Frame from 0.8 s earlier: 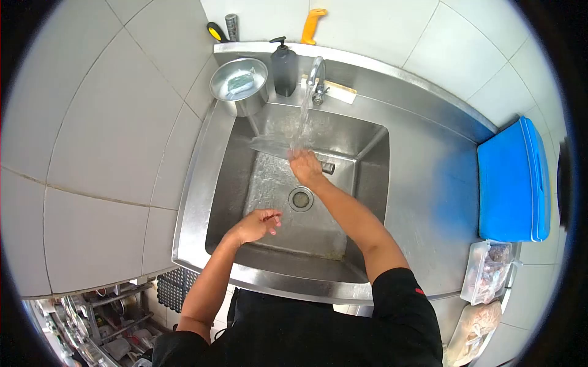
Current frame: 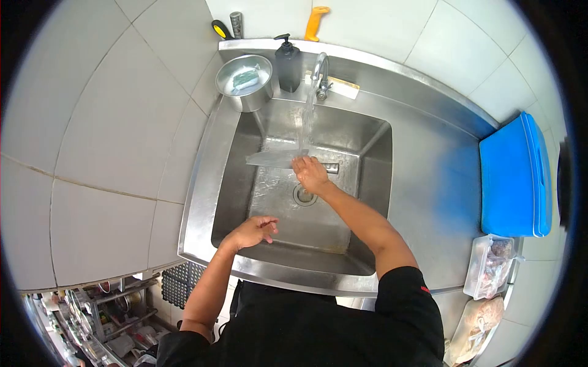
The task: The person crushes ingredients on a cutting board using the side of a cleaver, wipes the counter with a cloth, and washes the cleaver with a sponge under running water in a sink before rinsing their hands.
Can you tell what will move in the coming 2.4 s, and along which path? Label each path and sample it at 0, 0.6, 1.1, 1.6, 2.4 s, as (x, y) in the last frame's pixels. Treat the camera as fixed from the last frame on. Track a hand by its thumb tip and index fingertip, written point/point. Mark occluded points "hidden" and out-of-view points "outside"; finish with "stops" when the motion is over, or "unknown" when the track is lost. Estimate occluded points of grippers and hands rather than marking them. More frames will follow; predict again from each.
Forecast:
steel cleaver: (287, 161) (298, 159) (287, 124) (277, 124) (273, 136)
left hand: (275, 226)/(277, 221) (277, 192)/(280, 188) (312, 113)/(317, 119) (318, 131)/(319, 132) (302, 136)/(305, 135)
right hand: (298, 172)/(295, 163) (302, 165)/(302, 162) (309, 132)/(306, 129) (305, 133)/(301, 134) (302, 106)/(304, 108)

